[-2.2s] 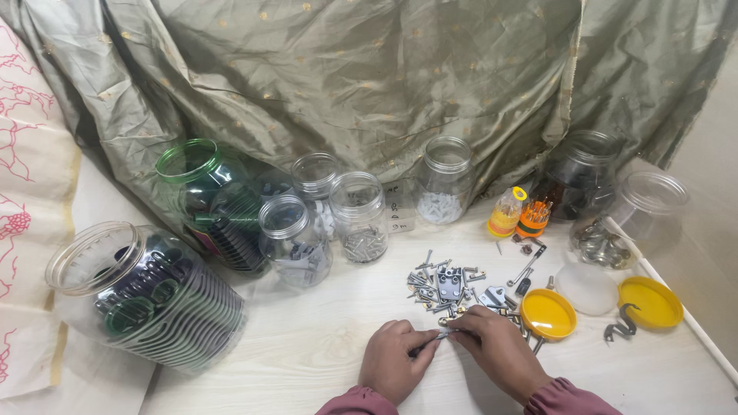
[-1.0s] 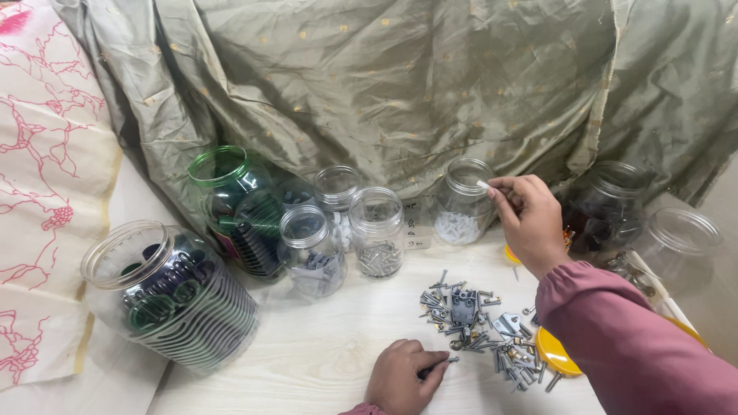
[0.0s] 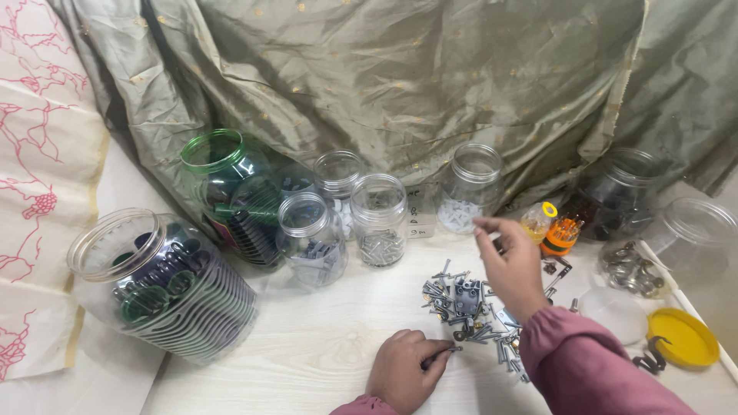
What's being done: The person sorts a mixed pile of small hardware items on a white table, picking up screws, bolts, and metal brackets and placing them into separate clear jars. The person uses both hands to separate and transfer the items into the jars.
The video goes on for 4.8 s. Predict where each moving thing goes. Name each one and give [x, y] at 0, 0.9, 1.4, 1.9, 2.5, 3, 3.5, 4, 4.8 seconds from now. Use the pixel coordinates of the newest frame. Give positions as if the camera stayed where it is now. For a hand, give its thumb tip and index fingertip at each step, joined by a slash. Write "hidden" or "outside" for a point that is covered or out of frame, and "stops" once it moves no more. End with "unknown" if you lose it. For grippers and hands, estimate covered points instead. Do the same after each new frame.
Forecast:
long silver screw: [454, 348] [455, 351] [455, 350] [452, 347] [442, 364] [440, 360] stops
thin silver screw: hidden hidden hidden hidden hidden hidden [557, 358] [555, 359] [439, 370]
left hand: [446, 355]/[450, 348] [445, 357]/[449, 351] [445, 356]/[448, 352] [444, 350]/[445, 349] [434, 369]/[436, 362] [442, 375]/[441, 352] [440, 376]/[433, 350] [441, 376]/[434, 349] [435, 363]/[438, 359]
right hand: [478, 235]/[477, 225] [430, 225]/[429, 216] [452, 222]/[455, 216] [491, 304]/[492, 298] [479, 356]/[484, 336] [510, 366]/[514, 349] [550, 366]/[565, 348] [552, 364]/[562, 353] [441, 382]/[444, 363]

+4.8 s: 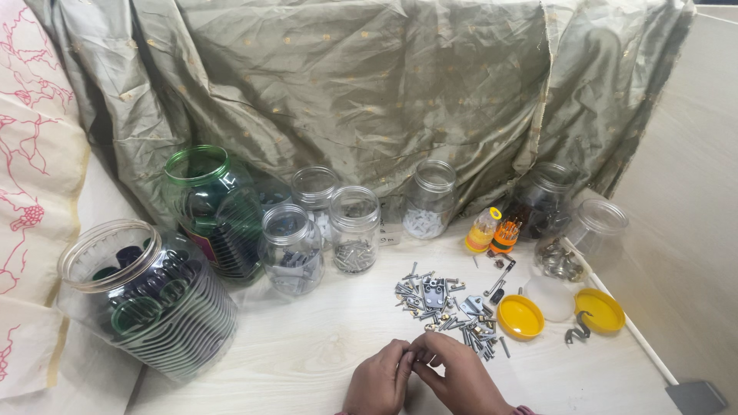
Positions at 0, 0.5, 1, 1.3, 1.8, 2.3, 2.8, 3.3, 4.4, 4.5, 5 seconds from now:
thin silver screw: [413, 359] [403, 355] [381, 331] [382, 329] [382, 330] [384, 331] [357, 260] [341, 185] [351, 195] [350, 194] hidden
silver screw: hidden hidden hidden hidden [484, 313] [491, 306] [490, 299] [494, 292] [491, 290] [491, 289] [476, 289]
left hand: [409, 353]/[410, 350] [397, 341]/[395, 351] [374, 321]/[382, 336] [376, 321]/[383, 334] [375, 321]/[382, 335] [379, 326]/[384, 335] [364, 264]/[360, 261] [345, 186]/[337, 186] [360, 194]/[348, 196] [360, 194]/[347, 196] [442, 273]/[433, 263]
right hand: [415, 368]/[417, 352] [489, 311]/[494, 304] [487, 317]/[490, 311] [487, 316]/[490, 310] [485, 315]/[493, 312] [492, 307]/[494, 306] [492, 304]/[498, 302] [498, 296]/[501, 293] [494, 297]/[495, 294] [494, 297]/[494, 293] [478, 295]/[478, 291]

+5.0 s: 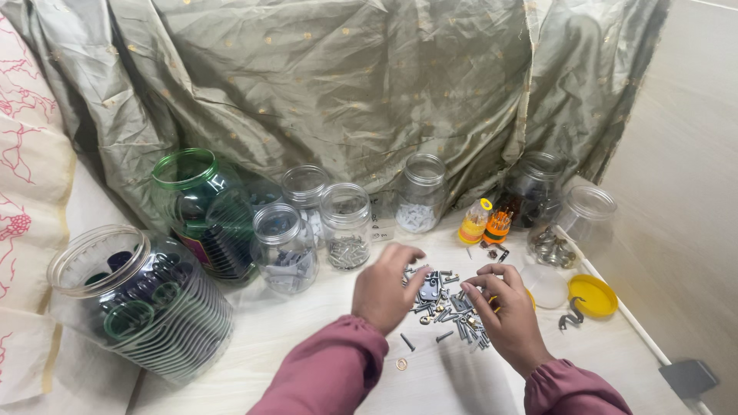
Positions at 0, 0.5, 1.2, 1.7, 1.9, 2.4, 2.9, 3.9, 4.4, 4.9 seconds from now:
silver screw: [465, 284] [438, 292] [424, 286] [364, 217] [375, 221] [347, 223] [326, 199] hidden hidden hidden
left hand: [428, 269]/[420, 259] [438, 303]/[432, 301] [425, 291]/[419, 288] [370, 230]/[359, 225] [378, 232]/[369, 226] [349, 234]/[340, 227] [331, 207]/[322, 208] [341, 203]/[332, 200] [376, 353]/[367, 315] [396, 354]/[387, 312]
right hand: [467, 289]/[467, 285] [443, 289]/[441, 286] [449, 304]/[436, 299] [410, 378]/[399, 347] [410, 376]/[401, 350] [413, 374]/[404, 349] [412, 373]/[402, 346] [411, 377]/[402, 353] [401, 376]/[389, 342] [406, 329]/[409, 297]

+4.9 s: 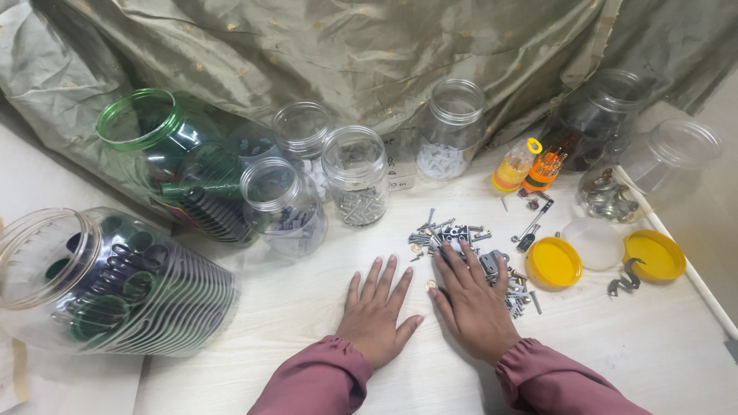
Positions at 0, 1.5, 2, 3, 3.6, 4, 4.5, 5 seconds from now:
small metal screw: hidden [508, 274] [503, 265] [438, 318] [430, 315] [418, 302] [396, 231] [370, 150]
left hand: [420, 318]/[410, 268] [422, 319]/[412, 270] [420, 316]/[407, 272] [441, 321]/[434, 319] [443, 319]/[430, 318] [418, 306]/[414, 300] [400, 240]/[396, 228] [373, 154]/[368, 150]
right hand: [434, 291]/[438, 254] [514, 280]/[522, 279] [505, 271]/[509, 265] [436, 335]/[437, 321] [442, 325]/[439, 312] [430, 327]/[434, 301] [424, 321]/[424, 309] [425, 318]/[424, 306]

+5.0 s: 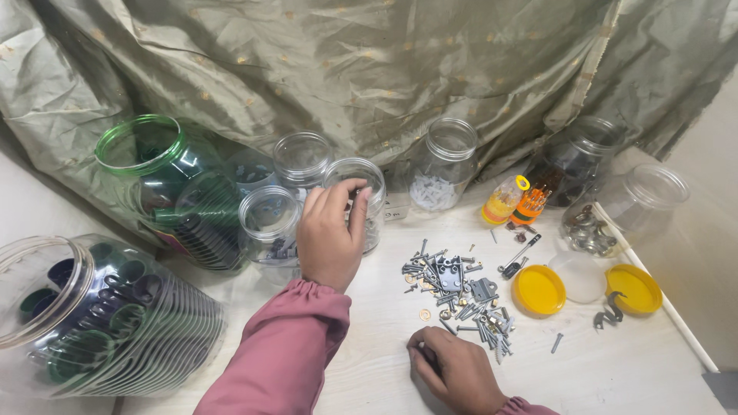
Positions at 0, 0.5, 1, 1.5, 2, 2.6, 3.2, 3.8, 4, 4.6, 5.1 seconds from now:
small metal screw: [366, 188] [353, 172] hidden hidden hidden hidden hidden hidden hidden hidden hidden
stack of grey brackets: [450, 273] [450, 273] [450, 273] [450, 273] [450, 273] [449, 265] [446, 265] [453, 269] [435, 293] [397, 336] [431, 317]
left hand: [368, 191]/[363, 188] [356, 176]/[352, 175] [364, 175]/[356, 175] [411, 326]/[409, 303] [427, 358]/[422, 315] [427, 359]/[419, 311] [424, 359]/[417, 311] [427, 354]/[412, 312] [420, 348]/[399, 308] [405, 343]/[389, 340] [407, 346]/[394, 348]
right hand: [416, 355]/[414, 342] [415, 355]/[414, 342] [413, 356]/[412, 342] [423, 355]/[422, 344] [483, 299]/[484, 285] [447, 249]/[445, 234] [432, 275]/[443, 246] [438, 281]/[451, 246] [432, 315]/[427, 273] [422, 349]/[400, 322] [440, 312]/[435, 298]

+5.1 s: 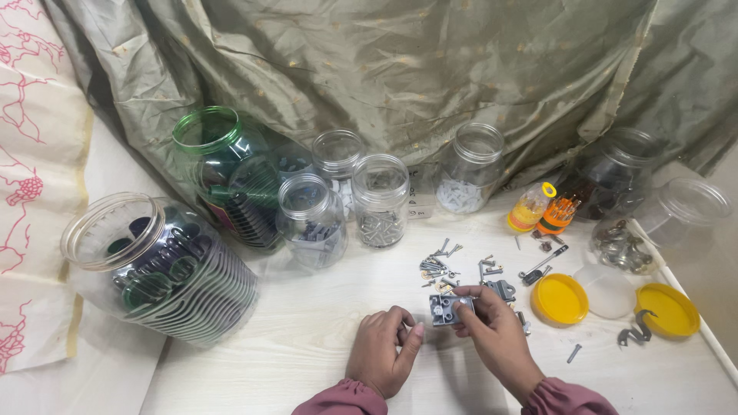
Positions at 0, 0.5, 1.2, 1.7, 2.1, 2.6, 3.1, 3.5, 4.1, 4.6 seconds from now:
stack of grey brackets: [449, 310] [444, 302] [436, 349] [421, 314] [331, 209] [287, 182] [296, 192] [304, 208] [314, 231] [314, 231]
left hand: [421, 328]/[411, 330] [415, 322]/[410, 330] [438, 382]/[437, 318] [433, 347]/[413, 290] [359, 232]/[310, 188] [312, 196]/[262, 171] [320, 197]/[272, 175] [337, 212]/[320, 194] [419, 334]/[384, 288] [441, 330]/[407, 268]
right hand: [458, 306]/[454, 294] [450, 303]/[446, 291] [451, 335]/[444, 328] [446, 303]/[442, 287] [451, 331]/[450, 321] [451, 343]/[451, 333] [449, 341]/[449, 335] [452, 341]/[451, 337] [477, 353]/[525, 305] [465, 323]/[504, 277]

